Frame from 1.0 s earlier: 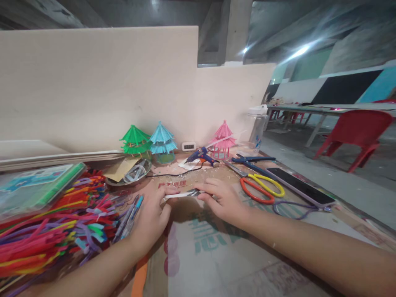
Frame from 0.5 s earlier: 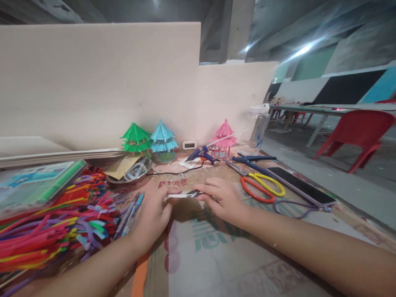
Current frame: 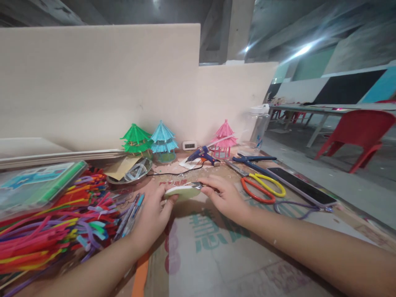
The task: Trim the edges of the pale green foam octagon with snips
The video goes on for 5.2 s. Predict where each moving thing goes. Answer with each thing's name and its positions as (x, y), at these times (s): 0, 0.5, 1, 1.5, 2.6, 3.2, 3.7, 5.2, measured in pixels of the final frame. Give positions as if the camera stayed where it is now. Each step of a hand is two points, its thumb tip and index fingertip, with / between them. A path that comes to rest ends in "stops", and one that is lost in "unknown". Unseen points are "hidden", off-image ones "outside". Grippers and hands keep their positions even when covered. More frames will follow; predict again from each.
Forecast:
small metal snips: (201, 186) (203, 184) (199, 190) (197, 194) (204, 191) (200, 187) (197, 192) (198, 192)
right hand: (201, 187)/(193, 183) (201, 186)/(196, 181) (199, 191)/(194, 187) (198, 196)/(190, 192) (202, 193)/(197, 193) (202, 189)/(193, 183) (199, 195)/(192, 189) (199, 194)/(193, 189)

